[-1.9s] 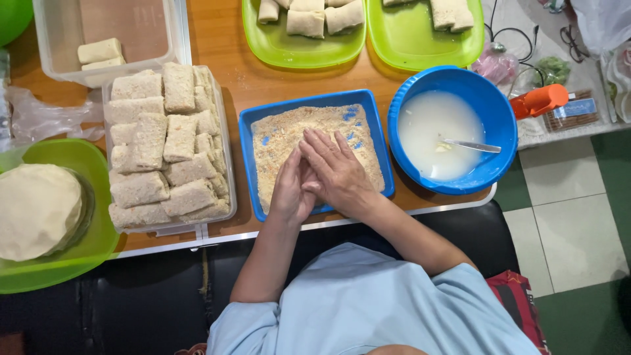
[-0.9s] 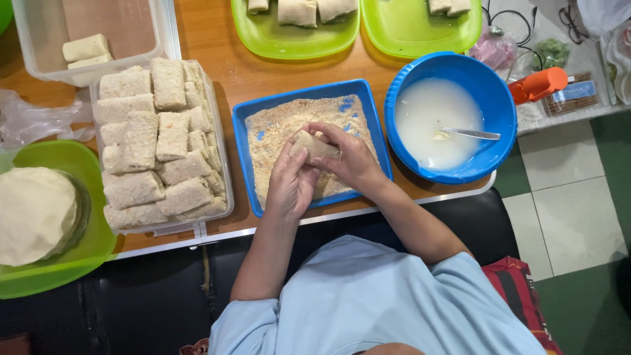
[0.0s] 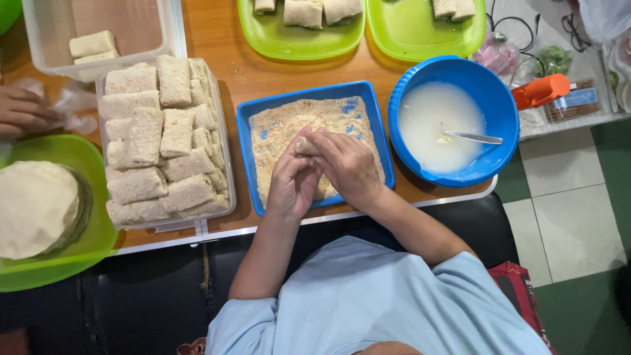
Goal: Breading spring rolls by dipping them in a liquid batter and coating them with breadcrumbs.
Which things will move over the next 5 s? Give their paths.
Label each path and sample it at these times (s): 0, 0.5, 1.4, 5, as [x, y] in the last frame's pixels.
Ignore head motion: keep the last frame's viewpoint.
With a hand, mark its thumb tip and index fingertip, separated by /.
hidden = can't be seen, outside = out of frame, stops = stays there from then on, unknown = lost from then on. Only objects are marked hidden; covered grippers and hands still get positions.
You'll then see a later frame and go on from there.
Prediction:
pale spring roll: [308, 147] [304, 147] [323, 148] [424, 10]
left hand: [306, 160]/[309, 126] [303, 160]/[305, 126] [312, 158]/[291, 120] [321, 158]/[313, 125]
right hand: [314, 157]/[308, 132] [316, 156]/[307, 131] [333, 152]/[324, 134] outside/[419, 3]

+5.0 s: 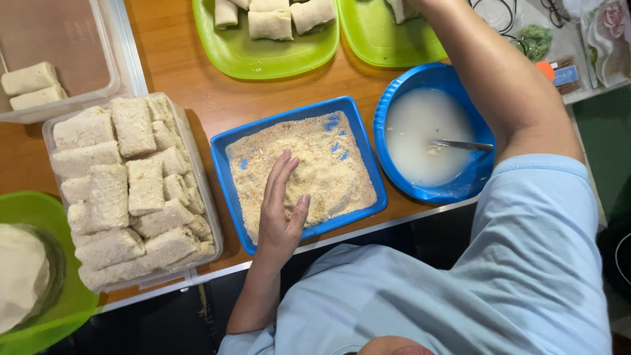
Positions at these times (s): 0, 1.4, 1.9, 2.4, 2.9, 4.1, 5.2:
left hand: [308, 195]/[296, 160] [306, 192]/[301, 160] [308, 186]/[293, 183] [311, 186]/[302, 188] [302, 189]/[291, 148] [298, 182]/[301, 156] [299, 179]/[300, 152]
right hand: outside [315, 189]/[308, 177] [316, 187]/[318, 184] [316, 186]/[319, 184] [308, 197]/[295, 180] [332, 196]/[324, 186] [319, 187]/[321, 183]

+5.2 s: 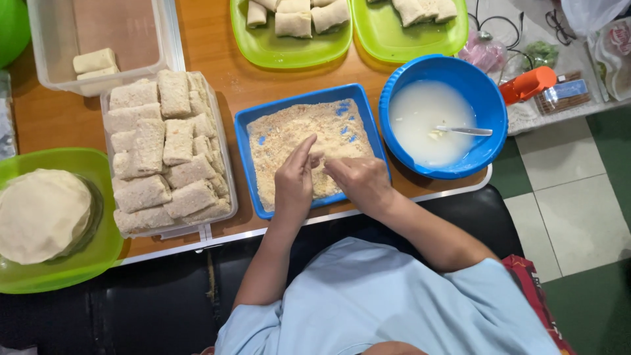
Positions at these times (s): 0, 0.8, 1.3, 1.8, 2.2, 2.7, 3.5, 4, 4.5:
pale spring roll: [330, 16] [330, 16] [328, 21] [327, 24] [329, 20] [343, 17] [332, 157] [326, 157] [326, 155]
left hand: [311, 159]/[315, 135] [310, 156]/[317, 131] [316, 157]/[320, 137] [319, 168]/[323, 144] [324, 166]/[326, 147] [326, 167]/[327, 147] [329, 166]/[321, 142] [324, 165]/[310, 138] [318, 163]/[304, 146]

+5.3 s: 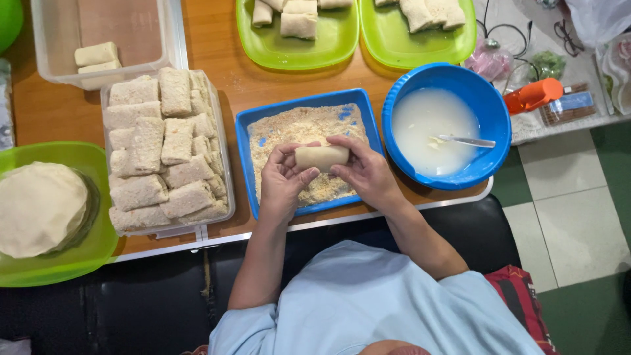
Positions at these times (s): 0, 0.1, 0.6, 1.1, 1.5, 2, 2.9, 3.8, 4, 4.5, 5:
pale spring roll: [321, 157] [320, 156] [314, 157] [317, 155] [336, 146] [397, 134] hidden hidden hidden [409, 114] [409, 114]
metal fork: [468, 141] [468, 141] [468, 141] [468, 141] [446, 136] [435, 133] [472, 128] [469, 126] [467, 125] [462, 119] [466, 119]
left hand: [317, 169]/[301, 147] [314, 168]/[300, 149] [312, 166]/[302, 144] [311, 163]/[301, 142] [332, 154]/[324, 129] [395, 137]/[401, 110] [419, 114]/[418, 112] [400, 100]/[402, 95] [386, 135]/[394, 124] [376, 166]/[388, 146] [385, 168]/[398, 151]
right hand: [332, 168]/[330, 140] [332, 170]/[329, 142] [326, 170]/[329, 139] [392, 155]/[395, 132] [460, 150]/[457, 136] [460, 140]/[455, 134] [500, 142]/[497, 134] [497, 143]/[496, 131] [497, 141]/[497, 130] stops

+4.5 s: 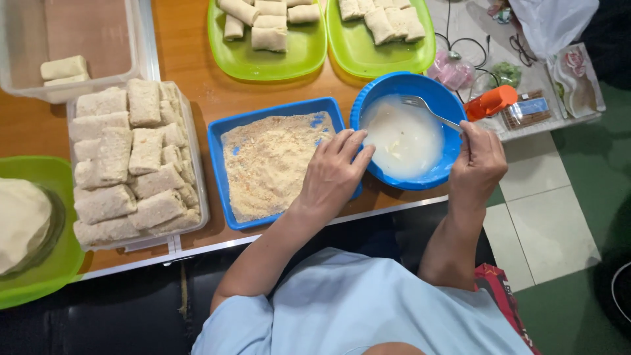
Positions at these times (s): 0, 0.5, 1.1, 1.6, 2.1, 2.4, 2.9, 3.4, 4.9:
pale spring roll: [373, 114] [373, 114] [373, 114] [373, 114] [373, 114] [373, 114] [385, 116] [384, 113] [387, 124]
metal fork: [438, 116] [442, 116] [452, 129] [434, 136] [429, 138] [427, 140] [429, 140] [427, 135] [412, 121]
right hand: [465, 135]/[465, 123] [467, 134]/[467, 123] [472, 135]/[469, 127] [459, 138]/[455, 133] [452, 140]/[446, 136] [454, 141]/[448, 136] [457, 142]/[452, 137] [461, 140]/[455, 134] [438, 138]/[432, 127]

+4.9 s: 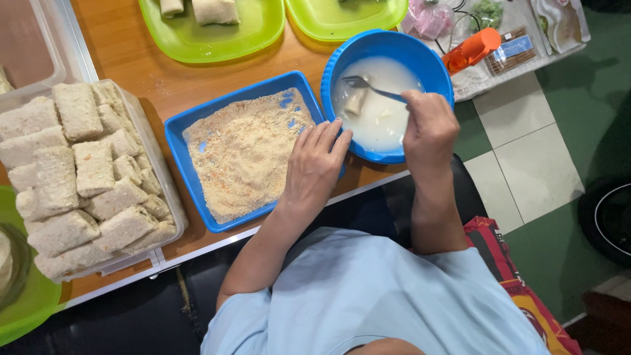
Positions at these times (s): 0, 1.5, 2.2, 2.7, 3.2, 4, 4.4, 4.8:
pale spring roll: [355, 99] [348, 98] [347, 97] [347, 102] [345, 99] [344, 92] [349, 86] [353, 79]
metal fork: [382, 92] [424, 98] [396, 101] [395, 107] [394, 104] [397, 104] [399, 102] [411, 100]
left hand: [337, 150]/[347, 129] [336, 149]/[346, 129] [337, 148]/[347, 128] [337, 147]/[347, 127] [332, 131]/[342, 111] [366, 117]/[351, 88] [356, 103]/[357, 86] [357, 92]/[354, 70]
right hand: [413, 105]/[405, 94] [458, 94]/[452, 91] [429, 95]/[419, 93] [431, 100]/[420, 98] [432, 100]/[423, 97] [434, 100]/[424, 96] [437, 100]/[427, 95] [444, 100]/[436, 95]

